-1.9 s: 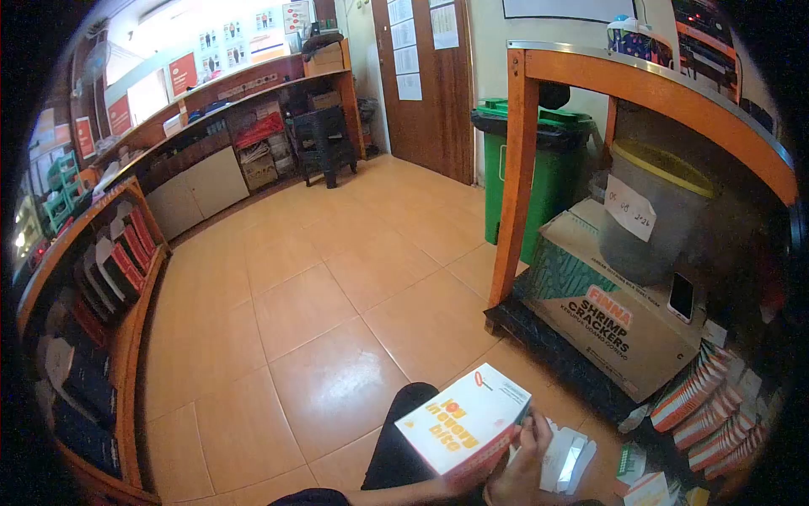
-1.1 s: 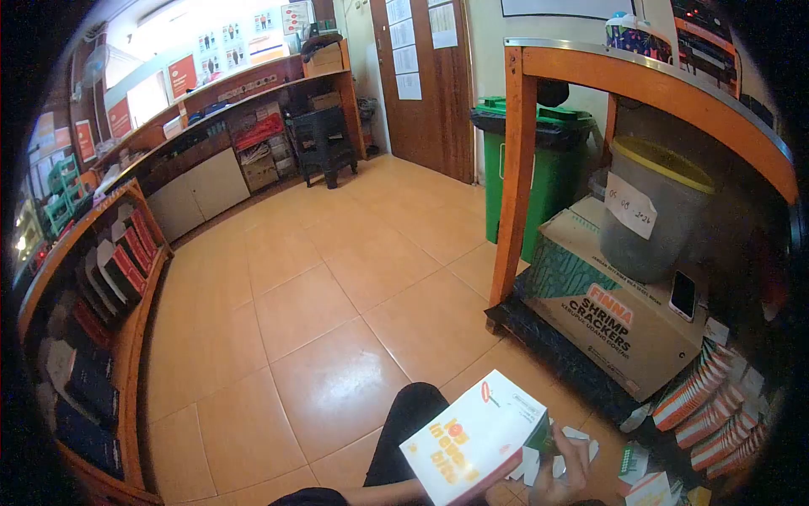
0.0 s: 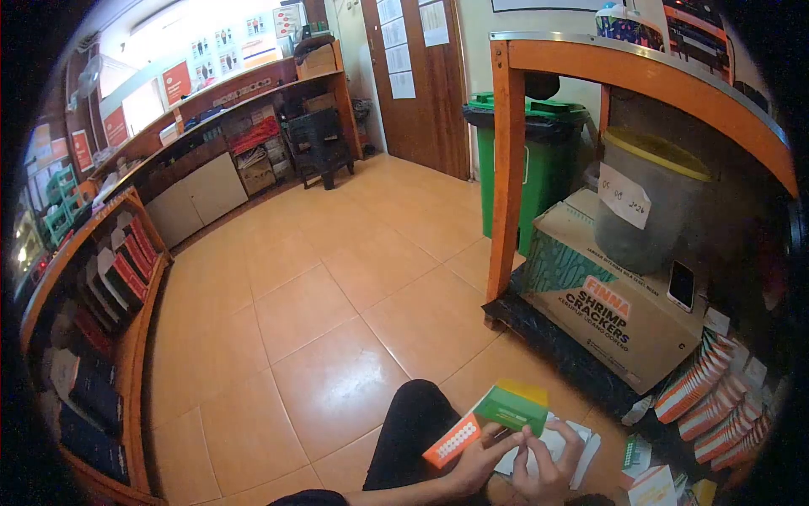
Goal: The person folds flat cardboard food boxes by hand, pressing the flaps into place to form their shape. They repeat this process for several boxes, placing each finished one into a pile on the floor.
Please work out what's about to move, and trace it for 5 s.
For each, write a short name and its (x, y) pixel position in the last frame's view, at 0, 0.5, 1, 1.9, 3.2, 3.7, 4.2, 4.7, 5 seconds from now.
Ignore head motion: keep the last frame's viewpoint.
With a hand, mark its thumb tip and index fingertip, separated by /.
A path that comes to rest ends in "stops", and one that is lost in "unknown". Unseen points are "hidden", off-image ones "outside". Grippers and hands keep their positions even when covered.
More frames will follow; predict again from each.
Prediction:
printed cardboard food box: (490, 424) (544, 462) (542, 453) (530, 448) (696, 479) stops
printed cardboard food box: hidden hidden hidden hidden (505, 433) (514, 434) (539, 433) (525, 473) (528, 487)
left hand: (519, 437)/(524, 426) (492, 494)/(521, 484) (527, 435)/(540, 401) (545, 477)/(551, 462) (469, 414)/(476, 413) (489, 427)/(488, 426) (491, 437)/(499, 419) (495, 432)/(497, 431) (495, 434)/(495, 430)
right hand: (529, 448)/(533, 439) (573, 437)/(578, 417) (576, 434)/(577, 427) (594, 474)/(594, 466) (489, 437)/(495, 432) (491, 445)/(493, 433) (552, 444)/(556, 438) (522, 441)/(531, 429) (512, 451)/(516, 439)

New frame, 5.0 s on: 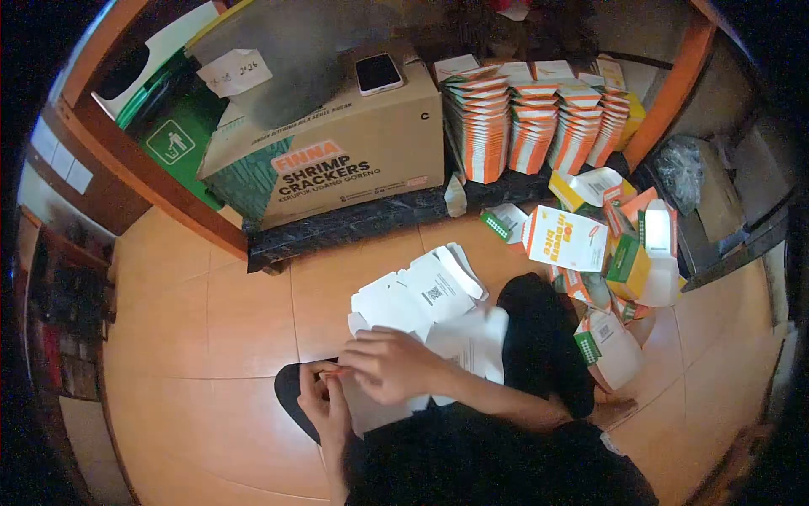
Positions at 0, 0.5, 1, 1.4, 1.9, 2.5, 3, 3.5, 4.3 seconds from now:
printed cardboard food box: (417, 373) (348, 361) (323, 357) (309, 362) (317, 331) (343, 320) (340, 320) (337, 329) (277, 364)
left hand: (332, 371)/(329, 368) (331, 368)/(319, 355) (328, 376)/(328, 364) (319, 368)/(311, 357) (369, 347)/(347, 339) (365, 346)/(364, 340) (358, 351)/(361, 340) (341, 340)/(339, 330) (364, 352)/(347, 345)
right hand: (358, 370)/(347, 358) (352, 370)/(337, 353) (353, 371)/(352, 361) (342, 385)/(326, 350) (381, 326)/(371, 299) (375, 335)/(359, 308) (373, 339)/(379, 331) (372, 367)/(355, 327) (368, 346)/(353, 325)

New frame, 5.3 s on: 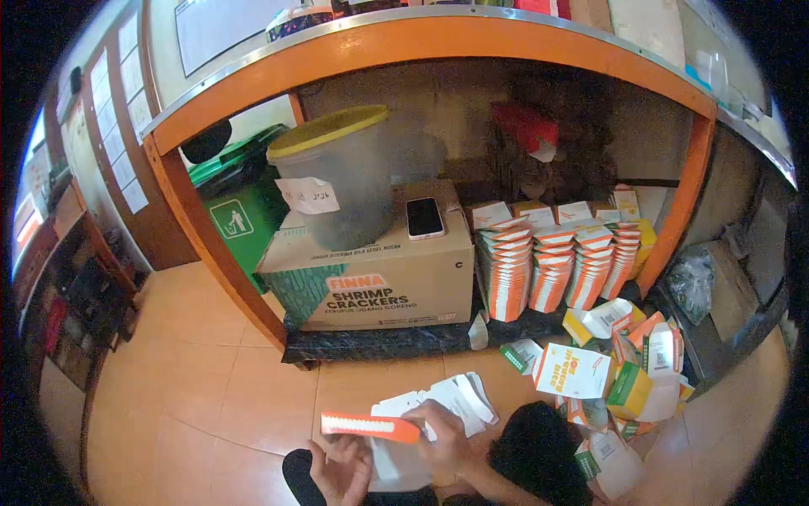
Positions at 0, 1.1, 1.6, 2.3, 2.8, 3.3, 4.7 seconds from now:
printed cardboard food box: (375, 440) (296, 443) (276, 439) (283, 460) (277, 468) (295, 463) (293, 438)
left hand: (322, 444)/(337, 430) (365, 454)/(353, 444) (349, 437)/(328, 423) (381, 454)/(351, 435) (370, 465)/(337, 441) (366, 462)/(377, 434) (384, 455)/(386, 444)
right hand: (407, 429)/(405, 412) (368, 454)/(361, 439) (382, 442)/(371, 430) (374, 446)/(371, 434) (367, 453)/(351, 426) (382, 438)/(385, 404) (396, 429)/(393, 404)

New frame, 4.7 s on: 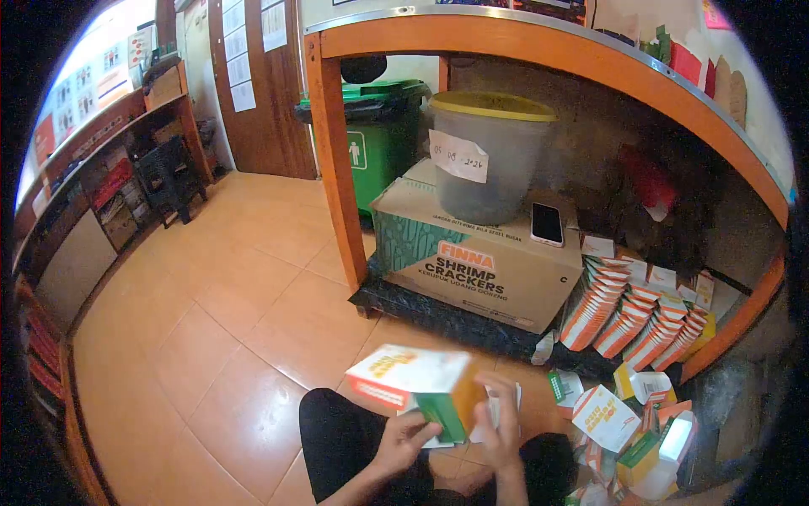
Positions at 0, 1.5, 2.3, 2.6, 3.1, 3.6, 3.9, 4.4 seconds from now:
printed cardboard food box: (417, 386) (484, 458) (642, 399) stops
printed cardboard food box: (493, 400) (493, 400) (444, 408) (425, 403) (412, 426) (434, 431) (354, 385) (352, 377)
left hand: (438, 428)/(442, 418) (447, 446)/(463, 413) (374, 412)/(382, 408) (389, 408)/(394, 402) (405, 412)/(411, 410) (408, 412)/(401, 411) (420, 404)/(407, 390) (416, 408)/(412, 400)
right hand: (474, 406)/(479, 382) (506, 439)/(513, 427) (401, 421)/(419, 404) (439, 407)/(439, 400) (437, 402)/(440, 389) (431, 406)/(425, 396) (431, 401)/(422, 383) (423, 399)/(426, 393)

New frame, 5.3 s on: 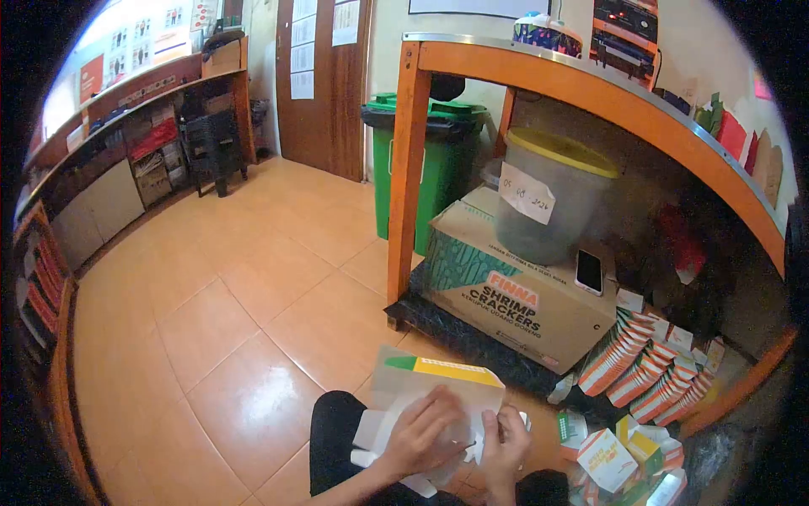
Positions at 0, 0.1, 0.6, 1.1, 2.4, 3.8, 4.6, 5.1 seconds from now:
printed cardboard food box: (430, 405) (441, 399) (427, 406) (437, 411) (430, 420) (458, 452) (439, 424) (456, 406)
left hand: (462, 440)/(461, 414) (460, 441)/(460, 429) (447, 431)/(447, 416) (450, 426)/(447, 414) (445, 434)/(448, 432) (460, 426)/(461, 418) (453, 443)/(431, 395) (455, 445)/(462, 432)
right hand: (490, 414)/(490, 411) (502, 411)/(499, 411) (466, 431)/(466, 415) (456, 451)/(468, 426) (484, 444)/(488, 429) (485, 447)/(488, 438) (479, 454)/(490, 432) (495, 449)/(503, 438)

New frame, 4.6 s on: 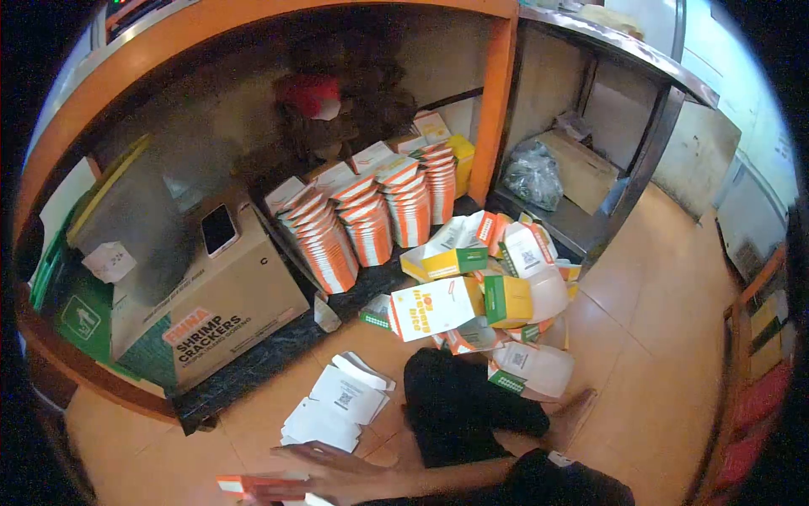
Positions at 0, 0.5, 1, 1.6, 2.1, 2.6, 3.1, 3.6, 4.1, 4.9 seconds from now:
printed cardboard food box: (265, 488) (256, 470) (248, 484) outside outside outside outside (288, 485) outside outside
left hand: outside/(226, 489) (275, 505)/(270, 486) (266, 485)/(252, 474) (315, 484)/(296, 472) (289, 478)/(279, 459) (293, 481)/(284, 464) (285, 484)/(275, 470) (334, 497)/(326, 478) (275, 473)/(271, 461) (303, 475)/(305, 464)
right hand: (304, 478)/(275, 467) (294, 475)/(285, 462) (286, 488)/(276, 479) (288, 483)/(277, 465) (262, 473)/(251, 439) (262, 484)/(235, 478) (283, 489)/(272, 486) (290, 421)/(281, 413) (287, 458)/(280, 446) (338, 470)/(319, 442)

